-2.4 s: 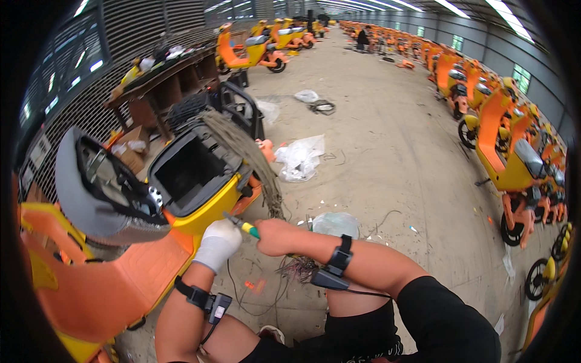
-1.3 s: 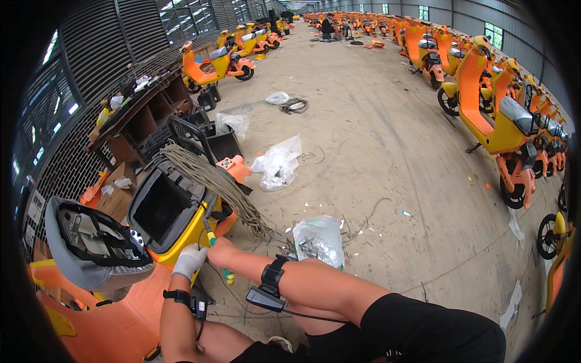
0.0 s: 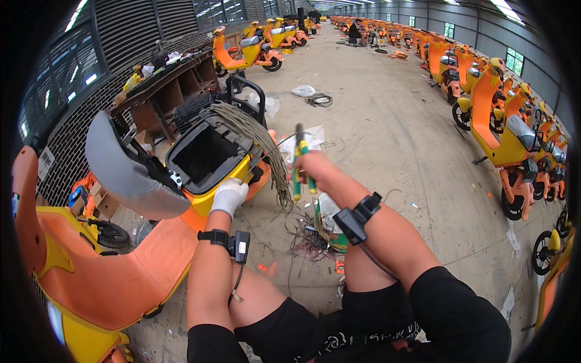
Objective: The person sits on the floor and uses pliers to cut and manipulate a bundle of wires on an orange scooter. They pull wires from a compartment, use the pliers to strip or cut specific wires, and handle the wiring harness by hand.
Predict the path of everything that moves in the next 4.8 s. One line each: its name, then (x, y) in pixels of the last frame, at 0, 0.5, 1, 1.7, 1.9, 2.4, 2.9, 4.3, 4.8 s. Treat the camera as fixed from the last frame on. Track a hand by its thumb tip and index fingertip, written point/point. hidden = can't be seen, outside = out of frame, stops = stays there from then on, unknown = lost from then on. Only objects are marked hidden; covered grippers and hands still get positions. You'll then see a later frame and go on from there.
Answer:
green and yellow pliers: (302, 154) (384, 140) (404, 151) (318, 180) (310, 183) (306, 181) (307, 179) (302, 198) (300, 202)
single thin grey wire: (272, 151) (325, 147) (338, 154) (303, 174) (253, 219) (286, 201) (290, 202) (282, 229) (289, 231)
left hand: (245, 186)/(242, 189) (236, 188)/(235, 189) (244, 172)/(246, 180) (268, 192)/(263, 192) (270, 201)/(265, 206) (276, 191)/(270, 188) (286, 165)/(298, 180) (291, 193)/(287, 203) (284, 202)/(278, 208)
right hand: (296, 166)/(293, 165) (382, 140)/(376, 136) (404, 149)/(399, 146) (319, 192)/(313, 185) (314, 197)/(307, 190) (309, 196)/(300, 187) (312, 193)/(304, 182) (315, 209)/(305, 198) (311, 214)/(310, 208)

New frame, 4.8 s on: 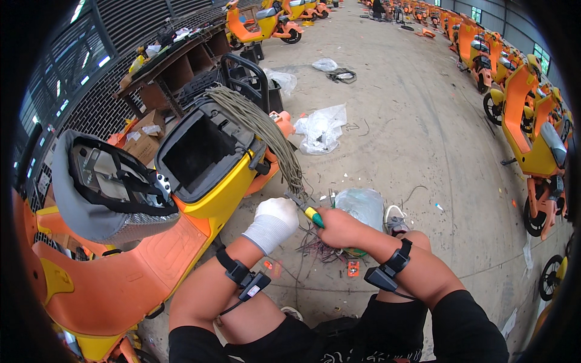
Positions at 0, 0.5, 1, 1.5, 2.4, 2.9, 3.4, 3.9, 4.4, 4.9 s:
green and yellow pliers: (310, 212) (312, 205) (318, 204) (310, 207) (317, 203) (312, 205) (311, 212) (321, 203) (314, 202) (310, 209)
single thin grey wire: (295, 247) (286, 242) (292, 240) (294, 242) (282, 238) (292, 242) (294, 244) (284, 246) (277, 248) (292, 243)
left hand: (291, 213)/(285, 216) (297, 204)/(293, 212) (294, 196)/(318, 215) (296, 206)/(293, 216) (294, 197)/(312, 213) (297, 204)/(296, 213) (291, 211)/(283, 213) (289, 189)/(316, 207) (297, 194)/(307, 209) (291, 206)/(281, 211)
right hand: (323, 229)/(322, 219) (326, 221)/(320, 209) (325, 217)/(309, 196) (322, 224)/(311, 206) (326, 218)/(311, 202) (324, 219)/(312, 200) (325, 229)/(321, 218) (326, 216)/(312, 197) (324, 219)/(311, 201) (323, 224)/(317, 209)

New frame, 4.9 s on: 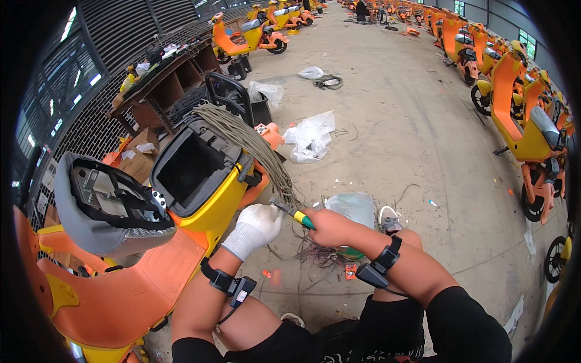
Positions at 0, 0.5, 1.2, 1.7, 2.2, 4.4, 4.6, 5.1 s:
green and yellow pliers: (300, 216) (300, 213) (302, 208) (297, 214) (314, 198) (264, 245) (260, 249) (268, 250)
single thin grey wire: (283, 250) (282, 250) (275, 243) (267, 254) (284, 235) (252, 249) (250, 253) (257, 259)
left hand: (280, 214)/(271, 219) (283, 209)/(284, 217) (280, 197)/(295, 211) (279, 211)/(271, 216) (289, 200)/(289, 197) (226, 212)/(223, 206) (244, 241)/(246, 225) (271, 285)/(276, 280)
right hand: (313, 230)/(306, 216) (314, 226)/(305, 213) (309, 222)/(297, 200) (307, 229)/(301, 215) (317, 218)/(312, 210) (269, 259)/(267, 256) (264, 263)/(264, 260) (274, 261)/(276, 258)

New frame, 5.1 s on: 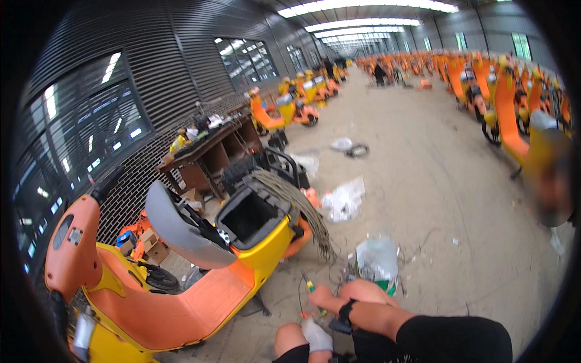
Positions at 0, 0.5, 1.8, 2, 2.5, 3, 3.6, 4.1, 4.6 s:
green and yellow pliers: (310, 285) (329, 294) (353, 315) (355, 314) (359, 313) (357, 315) (353, 315) (364, 310) (377, 311)
single thin grey wire: (300, 292) (320, 298) (336, 306) (337, 315) (341, 312) (339, 314) (334, 316) (347, 314) (334, 326)
left hand: (310, 312)/(314, 309) (327, 309)/(328, 308) (343, 314)/(342, 315) (337, 313)/(344, 320) (339, 308)/(353, 309) (337, 310)/(339, 318) (333, 310)/(334, 322) (347, 311)/(361, 315) (367, 315)/(365, 323)
right hand: (314, 293)/(315, 292) (339, 305)/(338, 300) (359, 325)/(358, 320) (360, 325)/(356, 321) (361, 323)/(353, 317) (360, 324)/(354, 319) (358, 325)/(350, 318) (368, 320)/(361, 316) (388, 320)/(392, 312)

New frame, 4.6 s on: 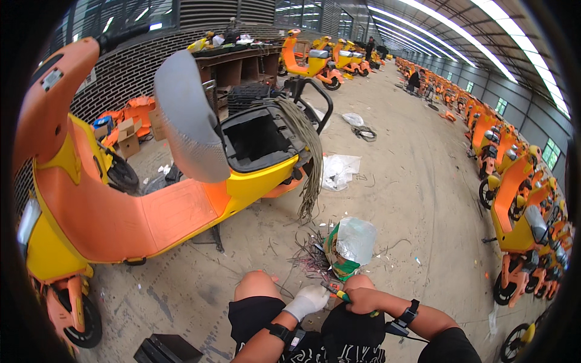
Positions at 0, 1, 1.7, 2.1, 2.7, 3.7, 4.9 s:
green and yellow pliers: (340, 294) (338, 292) (340, 291) (337, 295) (328, 284) (319, 288) (319, 288)
single thin grey wire: (290, 292) (286, 291) (285, 292) (284, 290) (313, 276) (308, 283) (312, 278)
left hand: (328, 294)/(322, 301) (317, 288)/(329, 297) (324, 288)/(331, 295) (324, 293)/(322, 299) (314, 279)/(318, 283) (309, 277)/(312, 284) (309, 278)/(319, 282)
right hand: (347, 307)/(352, 300) (348, 304)/(334, 286) (350, 303)/(337, 291) (345, 312)/(338, 305) (329, 302)/(323, 292) (320, 303)/(312, 286) (318, 300)/(313, 285)

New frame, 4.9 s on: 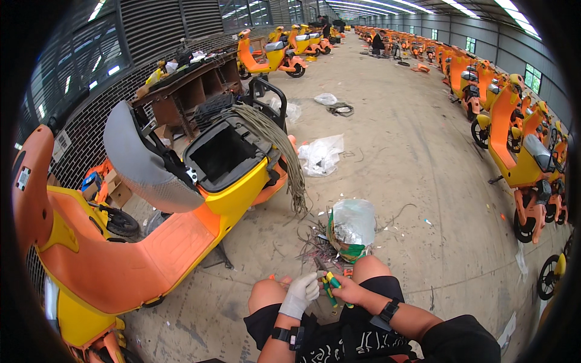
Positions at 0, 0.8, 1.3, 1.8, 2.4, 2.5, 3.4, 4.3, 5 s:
green and yellow pliers: (329, 280) (329, 281) (333, 278) (350, 233) (316, 188) (316, 194) (310, 186) (282, 211) (304, 238)
single thin grey wire: (318, 272) (318, 275) (321, 276) (328, 257) (304, 242) (299, 239) (297, 218) (266, 214) (282, 247)
left hand: (314, 274)/(325, 275) (315, 275)/(326, 276) (316, 274)/(327, 278) (329, 270)/(326, 265) (321, 278)/(318, 275) (320, 279)/(318, 278) (282, 233)/(269, 224) (258, 205)/(274, 218) (272, 245)/(288, 257)
right hand: (331, 292)/(321, 278) (331, 293)/(322, 278) (338, 290)/(327, 276) (349, 249)/(343, 238) (315, 204)/(309, 195) (312, 206)/(307, 198) (302, 194)/(303, 193) (299, 227)/(283, 212) (322, 249)/(294, 229)

